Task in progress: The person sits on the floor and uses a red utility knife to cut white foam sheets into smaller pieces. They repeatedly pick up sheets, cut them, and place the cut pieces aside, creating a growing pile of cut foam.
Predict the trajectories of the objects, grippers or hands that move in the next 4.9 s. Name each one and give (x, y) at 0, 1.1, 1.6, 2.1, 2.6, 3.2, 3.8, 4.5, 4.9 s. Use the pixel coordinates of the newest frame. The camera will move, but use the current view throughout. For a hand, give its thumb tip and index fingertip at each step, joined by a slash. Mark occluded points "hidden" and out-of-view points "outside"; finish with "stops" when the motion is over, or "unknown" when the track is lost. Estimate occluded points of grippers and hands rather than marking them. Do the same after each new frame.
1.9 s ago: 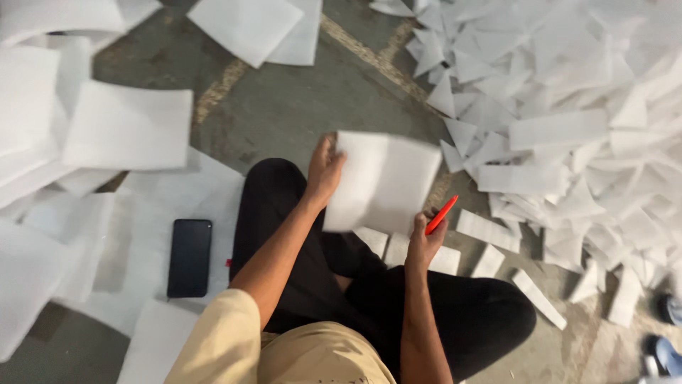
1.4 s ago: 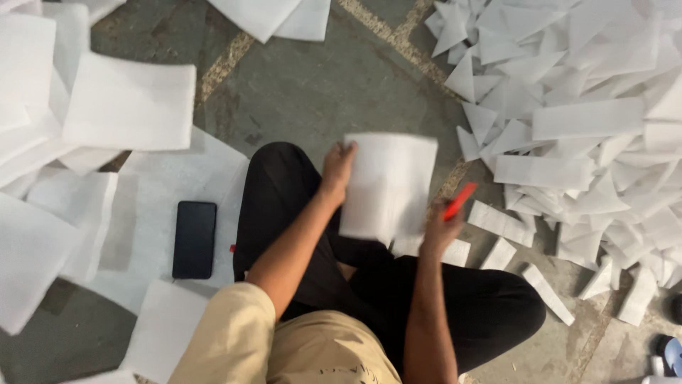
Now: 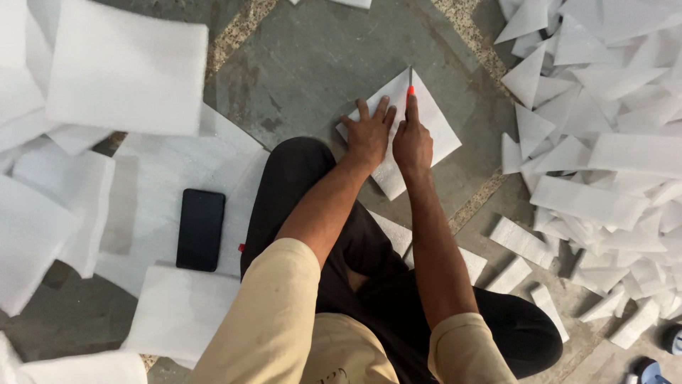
red utility knife: (411, 92) (403, 209) (419, 97) (403, 149) (401, 207) (411, 117) (392, 235) (413, 144) (416, 127)
creased white foam sheet: (400, 133) (403, 127) (403, 133) (402, 134) (409, 130) (405, 135) (407, 137) (404, 147) (407, 143)
left hand: (381, 135)/(391, 106) (383, 144)/(382, 141) (382, 166)/(392, 112) (379, 166)/(391, 113) (386, 164)/(385, 126) (375, 159)/(390, 115) (381, 155)/(389, 127) (384, 161)/(397, 127) (383, 167)/(397, 129)
right hand: (403, 124)/(415, 94) (397, 234)/(411, 207) (410, 126)/(423, 97) (401, 166)/(408, 139) (397, 230)/(409, 205) (403, 143)/(415, 118) (389, 263)/(398, 234) (404, 169)/(420, 142) (409, 149)/(418, 125)

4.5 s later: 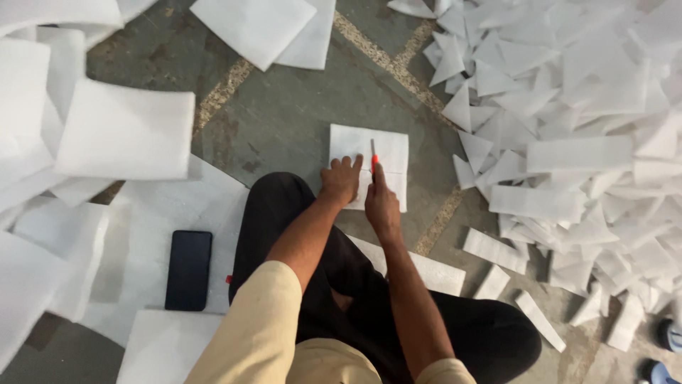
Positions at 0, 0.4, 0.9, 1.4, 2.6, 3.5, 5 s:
red utility knife: (374, 163) (374, 150) (395, 235) (441, 204) (456, 208) (504, 248) (530, 271)
creased white foam sheet: (369, 169) (370, 166) (375, 167) (400, 186) (401, 214) (348, 189) (365, 215)
left hand: (354, 183)/(359, 153) (354, 189)/(360, 156) (370, 188)/(360, 155) (379, 171)/(371, 142) (379, 203)/(380, 183) (340, 162)/(334, 150) (361, 174)/(355, 159)
right hand: (371, 185)/(379, 161) (372, 169)/(376, 148) (392, 253)/(402, 239) (424, 207)/(427, 206) (438, 217)/(426, 206) (479, 236)/(475, 237) (501, 254)/(499, 254)

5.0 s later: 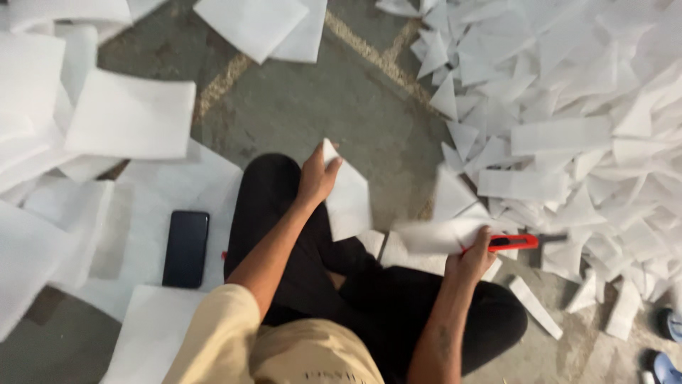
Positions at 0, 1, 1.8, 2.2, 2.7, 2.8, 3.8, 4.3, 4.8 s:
red utility knife: (509, 243) (428, 197) (482, 217) (433, 208) (462, 228) (464, 230) (447, 214) (526, 186) (554, 212)
creased white foam sheet: (347, 197) (390, 222) (354, 182) (387, 222) (398, 215) (410, 218) (393, 222) (461, 231) hidden
left hand: (341, 157)/(336, 145) (374, 236)/(380, 202) (344, 167)/(336, 160) (381, 198)/(379, 186) (336, 169)/(345, 171) (328, 187)/(351, 186) (389, 239)/(387, 217) (462, 237)/(476, 222) (385, 138)/(372, 98)
right hand: (480, 228)/(480, 229) (399, 209)/(406, 201) (454, 228)/(445, 217) (402, 217)/(405, 209) (430, 214)/(438, 210) (437, 213)/(443, 210) (428, 207)/(438, 206) (489, 228)/(508, 212) (536, 213)/(543, 214)

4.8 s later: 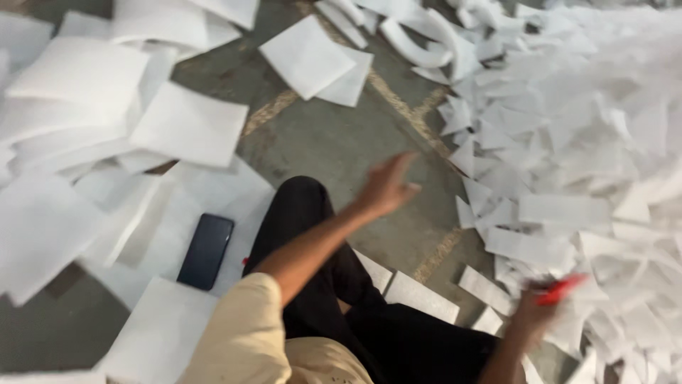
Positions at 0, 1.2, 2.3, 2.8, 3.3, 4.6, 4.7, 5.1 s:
red utility knife: (561, 289) (433, 254) (490, 275) (401, 236) (395, 179) (390, 240) (390, 230) (390, 177)
square white foam sheet: (190, 124) (388, 183) (393, 221) (387, 210) (386, 212) (381, 204) stops
left hand: (415, 187)/(411, 152) (379, 225)/(397, 214) (369, 202)/(351, 196) (366, 229)/(378, 198) (370, 216)/(378, 194) (365, 219)/(374, 193) (364, 218)/(375, 187) (364, 209)/(372, 182)
right hand: (544, 287)/(550, 289) (433, 245)/(427, 244) (465, 269)/(475, 265) (395, 252)/(410, 234) (392, 201)/(398, 180) (390, 260)/(396, 238) (390, 248)/(396, 227) (390, 196)/(394, 176)

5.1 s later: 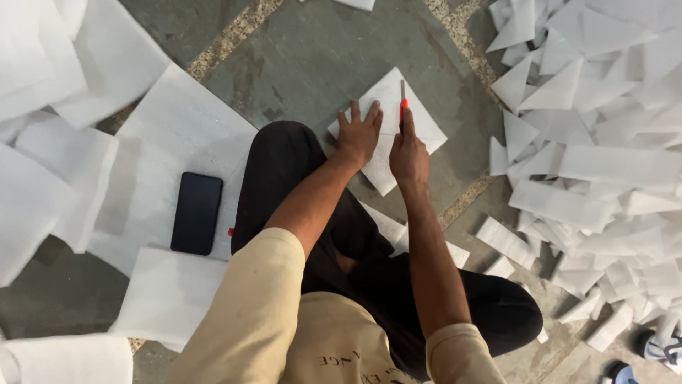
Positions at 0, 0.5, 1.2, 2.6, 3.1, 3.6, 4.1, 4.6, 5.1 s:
red utility knife: (404, 108) (399, 94) (397, 178) (392, 203) (406, 120) (390, 198) (441, 181) (443, 175) (425, 175)
square white foam sheet: (388, 130) (389, 131) (396, 134) (398, 138) (397, 139) (397, 140) (410, 155) (411, 165) (405, 169)
left hand: (366, 144)/(379, 108) (369, 141)/(381, 106) (376, 168)/(376, 124) (374, 156)/(378, 140) (375, 146)/(388, 120) (372, 156)/(387, 122) (375, 165)/(384, 133) (397, 150)/(387, 126) (402, 162)/(402, 146)
right hand: (400, 134)/(410, 106) (399, 118)/(402, 96) (393, 201)/(405, 176) (388, 227)/(400, 202) (399, 146)/(412, 120) (386, 224)/(395, 195) (427, 194)/(432, 188) (423, 181)/(421, 180) (409, 180)/(404, 175)

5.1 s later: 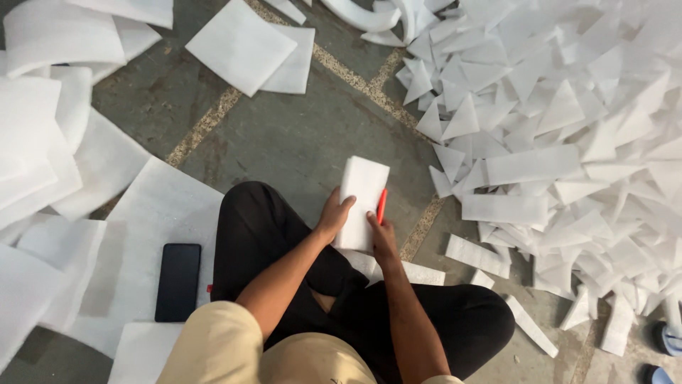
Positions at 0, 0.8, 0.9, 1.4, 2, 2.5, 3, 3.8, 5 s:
red utility knife: (382, 206) (377, 238) (376, 241) (416, 226) (421, 233) (407, 229) (388, 236) (375, 222) (339, 158)
square white foam sheet: (361, 204) (360, 244) (360, 245) (373, 243) (382, 236) hidden hidden hidden hidden
square white foam sheet: (240, 46) (240, 46) (240, 46) (240, 46) (240, 46) (240, 46) (246, 51) (192, 100) (319, 168)
left hand: (353, 196)/(352, 186) (351, 263)/(361, 231) (355, 262)/(361, 232) (361, 246)/(363, 221) (422, 228)/(455, 195) (490, 142)/(524, 105) (291, 99)/(277, 62) (196, 136)/(202, 115) (324, 187)/(327, 161)
right hand: (369, 213)/(366, 212) (362, 259)/(375, 227) (362, 260)/(373, 232) (398, 231)/(403, 235) (422, 229)/(407, 227) (399, 231)/(390, 235) (378, 241)/(376, 240) (366, 231)/(368, 226) (342, 183)/(344, 158)

